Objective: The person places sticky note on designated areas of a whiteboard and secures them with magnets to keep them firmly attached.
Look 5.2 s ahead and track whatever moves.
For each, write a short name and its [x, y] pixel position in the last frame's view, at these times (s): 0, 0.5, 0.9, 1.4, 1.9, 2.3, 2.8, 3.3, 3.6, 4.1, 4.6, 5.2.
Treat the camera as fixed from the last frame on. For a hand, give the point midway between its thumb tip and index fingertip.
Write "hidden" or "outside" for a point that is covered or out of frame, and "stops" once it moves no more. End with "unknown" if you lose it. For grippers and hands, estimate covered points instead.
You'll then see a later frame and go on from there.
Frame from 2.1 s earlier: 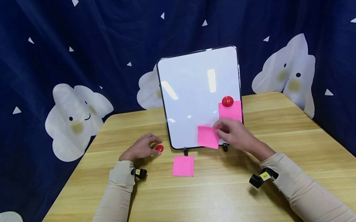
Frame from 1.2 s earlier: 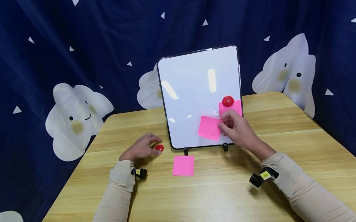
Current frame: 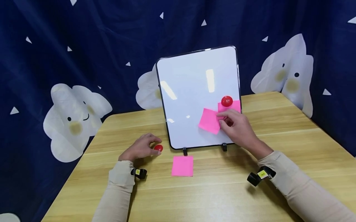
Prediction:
pink sticky note: [210, 121] [209, 118] [209, 115] stops
right hand: [218, 119] [217, 115] [216, 112] [213, 112] [212, 114] stops

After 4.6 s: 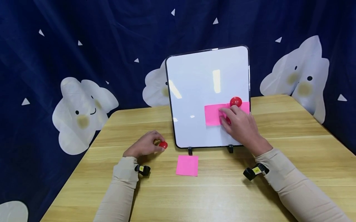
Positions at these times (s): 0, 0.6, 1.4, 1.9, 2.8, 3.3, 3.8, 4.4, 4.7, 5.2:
round red magnet: [163, 145] [164, 141] [165, 136] [165, 135] [167, 130] [169, 127] [171, 127] [178, 125] [182, 121] [194, 119]
left hand: [163, 147] [164, 143] [166, 139] [166, 138] [168, 132] [169, 129] [172, 129] [178, 126] [183, 122] [195, 120]

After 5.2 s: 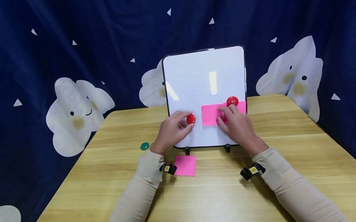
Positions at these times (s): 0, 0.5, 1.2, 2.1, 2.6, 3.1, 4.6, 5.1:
round red magnet: [191, 119] [197, 115] [206, 112] [211, 107] [214, 106] stops
left hand: [192, 120] [199, 116] [207, 113] [213, 108] [215, 107] stops

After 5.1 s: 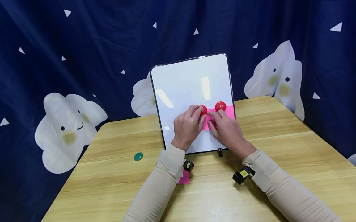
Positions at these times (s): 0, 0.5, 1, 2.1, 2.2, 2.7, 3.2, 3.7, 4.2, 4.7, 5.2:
left hand: [203, 111] [202, 112] [193, 121] [171, 134] [168, 134] [160, 138] [153, 143] [148, 146] [143, 148] [140, 149] [139, 152]
right hand: [208, 119] [208, 119] [208, 121] [200, 130] [198, 132] [189, 147] [185, 160] [183, 167] [184, 170] [184, 172] [186, 173]

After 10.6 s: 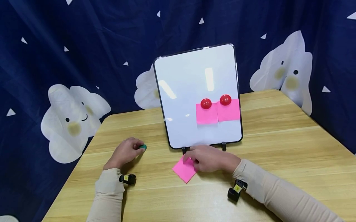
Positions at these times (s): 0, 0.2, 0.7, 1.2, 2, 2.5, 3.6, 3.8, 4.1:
pink sticky note: [186, 169] [186, 169] [185, 167] [185, 166] [186, 167] [185, 164] [184, 156] [183, 153] [184, 150]
right hand: [189, 164] [189, 165] [188, 164] [189, 163] [189, 162] [188, 163] [187, 153] [187, 151] [187, 148]

